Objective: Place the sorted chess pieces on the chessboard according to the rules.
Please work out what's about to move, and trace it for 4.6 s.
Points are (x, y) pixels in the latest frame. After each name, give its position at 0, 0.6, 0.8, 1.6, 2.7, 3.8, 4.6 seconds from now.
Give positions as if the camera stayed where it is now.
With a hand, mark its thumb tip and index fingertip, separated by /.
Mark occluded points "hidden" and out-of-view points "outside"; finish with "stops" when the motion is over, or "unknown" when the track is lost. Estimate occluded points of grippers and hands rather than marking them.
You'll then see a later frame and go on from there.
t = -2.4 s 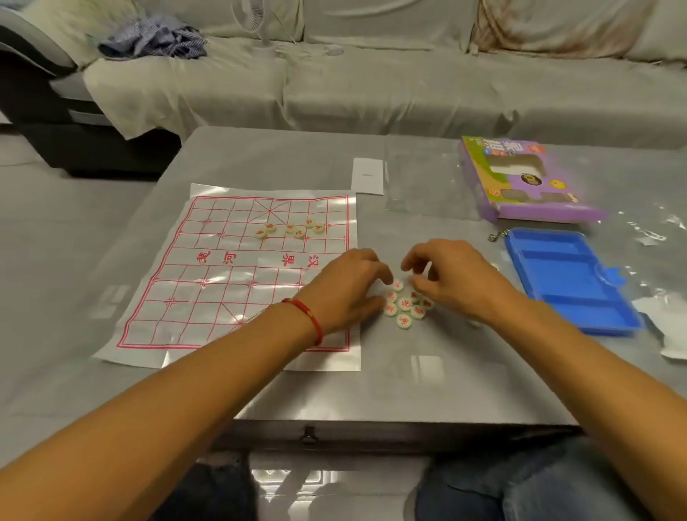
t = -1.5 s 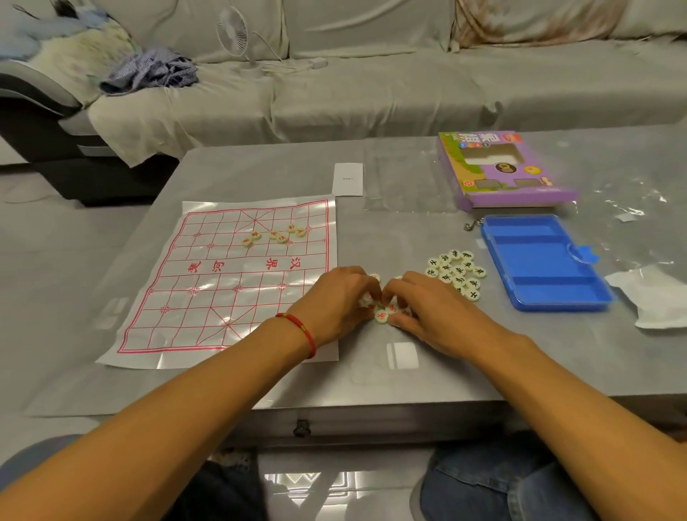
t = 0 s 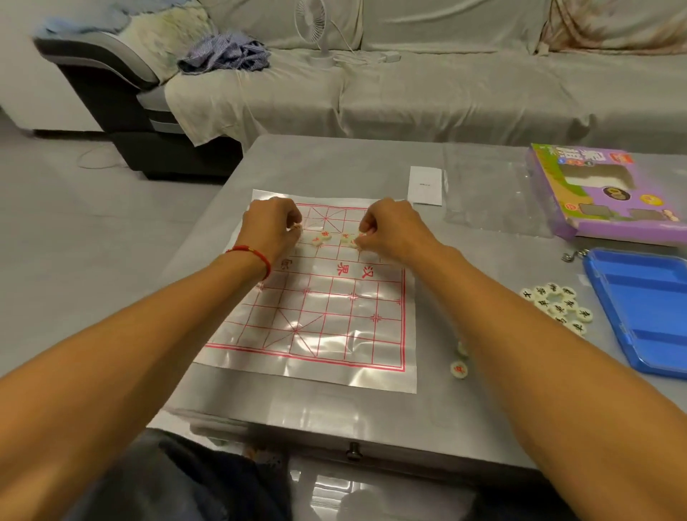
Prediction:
pair of red-marked chess pieces: (359, 236) (337, 225) stops
left hand: (302, 223)/(297, 216) (308, 224)/(306, 212) (313, 226)/(311, 210) (494, 360)/(485, 325) (327, 245)/(325, 233) (467, 302)/(468, 279) (341, 247)/(344, 237)
right hand: (356, 241)/(362, 233) (333, 221)/(338, 213) (349, 210)/(352, 203) (478, 339)/(465, 320) (391, 249)/(397, 240) (481, 309)/(481, 292) (379, 250)/(377, 238)

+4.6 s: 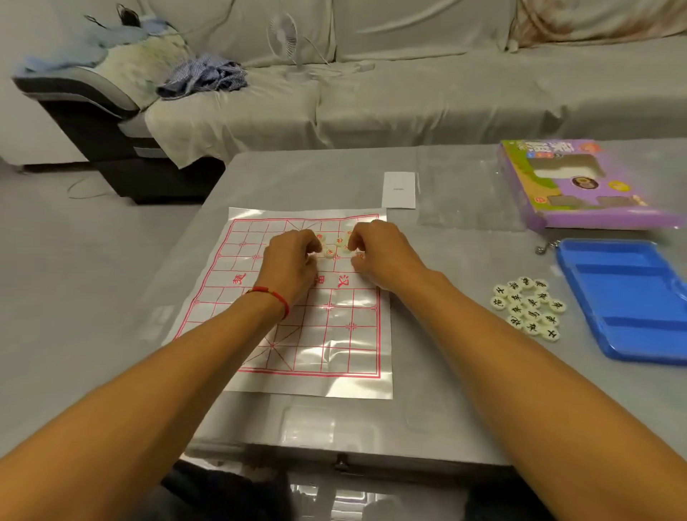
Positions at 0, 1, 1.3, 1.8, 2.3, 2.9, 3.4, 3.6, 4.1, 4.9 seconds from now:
pair of black-marked chess pieces: hidden hidden hidden (515, 347) (467, 338) (276, 322) (279, 333) stops
pair of black-marked chess pieces: hidden hidden hidden (550, 350) (494, 334) (317, 318) (319, 325) stops
left hand: (315, 257)/(317, 247) (519, 351)/(513, 327) (545, 352)/(531, 317) (524, 354)/(519, 323) (480, 340)/(476, 322) (290, 321)/(286, 307) (457, 322)/(458, 299) (511, 320)/(512, 302) (507, 326)/(505, 329) (491, 339)/(495, 329)
right hand: (352, 257)/(350, 245) (577, 336)/(568, 320) (555, 346)/(541, 316) (538, 349)/(535, 314) (486, 337)/(483, 317) (307, 321)/(315, 318) (497, 309)/(492, 295) (550, 315)/(546, 301) (526, 331)/(523, 318) (499, 333)/(501, 321)

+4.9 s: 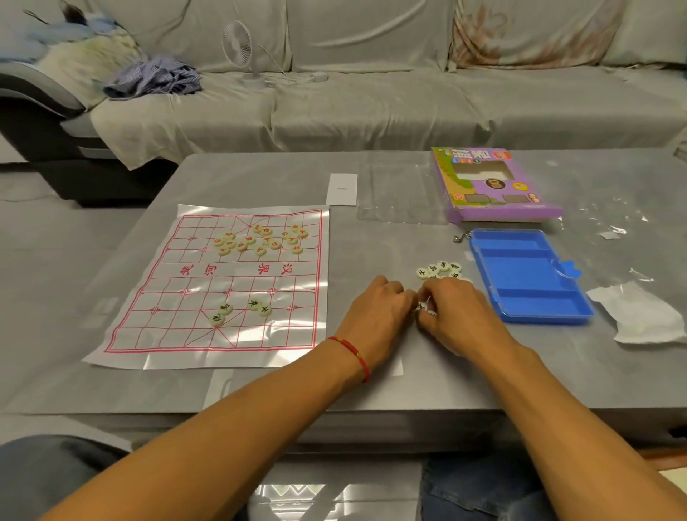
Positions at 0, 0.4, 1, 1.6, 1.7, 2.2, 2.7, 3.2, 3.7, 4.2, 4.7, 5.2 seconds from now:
pair of black-marked chess pieces: hidden hidden hidden hidden hidden hidden hidden hidden (399, 300) (278, 286) (186, 300) (188, 303)
left hand: (410, 311)/(413, 302) (402, 311)/(409, 302) (249, 311)/(251, 296) (304, 308)/(309, 294) (349, 302)/(355, 290) (425, 288)/(426, 287) (419, 299)/(417, 296) (408, 299)/(405, 289) (401, 302)/(407, 291) (284, 290)/(290, 275) (197, 301)/(199, 290) (216, 305)/(215, 278)
right hand: (417, 306)/(420, 296) (410, 308)/(413, 298) (262, 322)/(261, 302) (351, 300)/(353, 287) (397, 292)/(401, 281) (454, 288)/(451, 283) (445, 291)/(455, 287) (426, 296)/(430, 282) (426, 301)/(426, 294) (374, 314)/(368, 303) (274, 304)/(274, 289) (298, 304)/(295, 287)

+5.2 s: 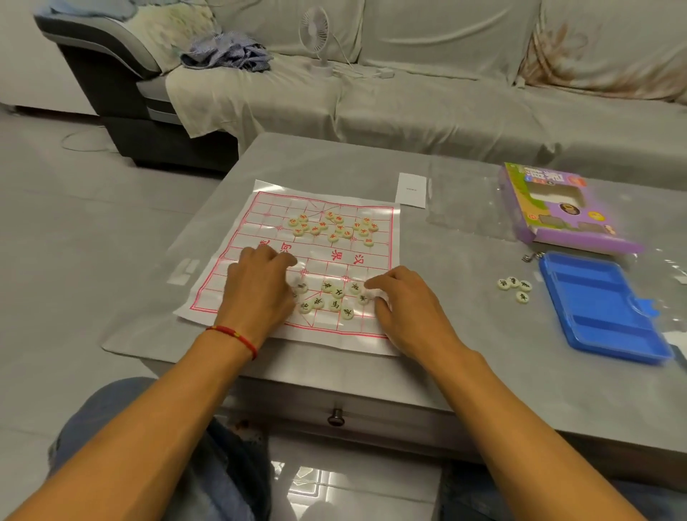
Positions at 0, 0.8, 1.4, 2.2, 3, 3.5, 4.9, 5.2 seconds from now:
round black-marked chess piece: hidden hidden hidden hidden (337, 289) (337, 289) (399, 294) (399, 297)
left hand: (292, 283)/(292, 258) (507, 289)/(511, 275) (469, 296)/(473, 288) (273, 295)/(271, 273) (265, 308)/(262, 283) (293, 277)/(302, 258) (326, 275)/(332, 263) (327, 274)/(331, 263)
right hand: (372, 296)/(368, 279) (517, 289)/(516, 283) (494, 300)/(495, 300) (320, 269)/(317, 258) (384, 310)/(384, 292) (376, 290)/(367, 276) (392, 299)/(393, 285) (395, 303)/(392, 285)

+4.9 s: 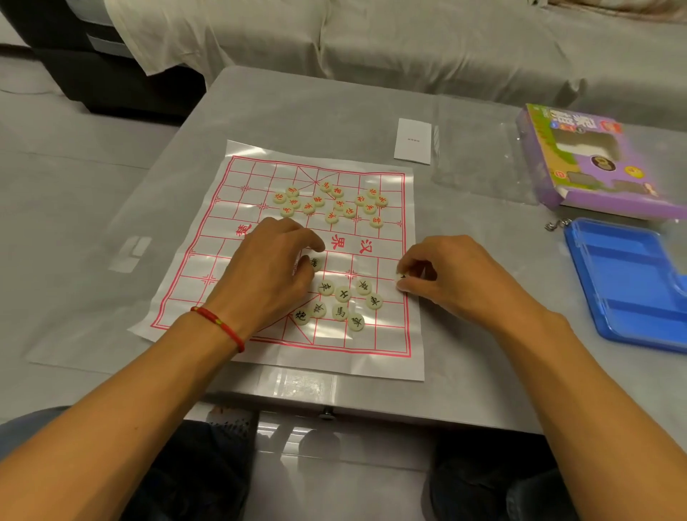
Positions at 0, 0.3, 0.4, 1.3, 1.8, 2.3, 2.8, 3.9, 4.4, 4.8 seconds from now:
round black-marked chess piece: (363, 287) (363, 287) (363, 287) (363, 276) (354, 272) (344, 270) hidden hidden hidden hidden
left hand: (313, 257)/(320, 241) (314, 256)/(319, 241) (313, 257)/(318, 241) (314, 260)/(323, 245) (309, 258)/(319, 242) (302, 258)/(311, 243) (279, 247)/(287, 231) (229, 249)/(260, 238) (218, 249)/(244, 233) (231, 288)/(242, 269)
right hand: (394, 284)/(396, 266) (398, 289)/(395, 265) (399, 288)/(396, 268) (355, 282)/(351, 263) (351, 275)/(348, 261) (345, 276)/(339, 255) (331, 280)/(328, 264) (303, 266)/(299, 245) (300, 264)/(296, 251) (296, 280)/(287, 263)

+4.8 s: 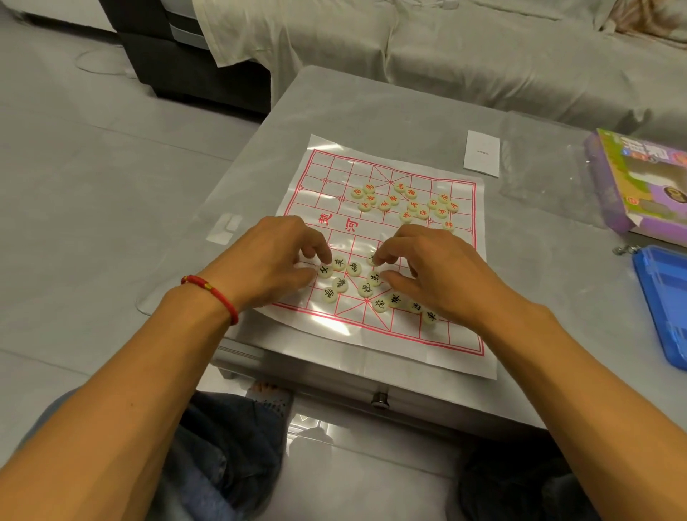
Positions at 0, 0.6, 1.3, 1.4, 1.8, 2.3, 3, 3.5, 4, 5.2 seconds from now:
round black-marked chess piece: (339, 263) (339, 263) (329, 245) (329, 242) (329, 246) (329, 246) (328, 246) (327, 246) hidden hidden
round black-marked chess piece: (395, 300) (395, 300) (395, 300) (395, 300) (395, 300) (395, 300) (395, 300) (392, 293) hidden (281, 233)
left hand: (322, 269)/(332, 253) (326, 273)/(331, 249) (306, 249)/(310, 236) (307, 248)/(311, 235) (309, 247)/(312, 235) (309, 246)/(312, 233) (351, 274)/(356, 256) (292, 222)/(293, 211) (261, 251)/(264, 222) (274, 247)/(271, 214)
right hand: (380, 270)/(371, 252) (357, 260)/(349, 244) (320, 241)/(333, 236) (322, 235)/(336, 232) (327, 233)/(326, 229) (324, 233)/(328, 231) (423, 288)/(415, 279) (388, 296)/(387, 278) (263, 221)/(285, 210) (317, 232)/(314, 218)

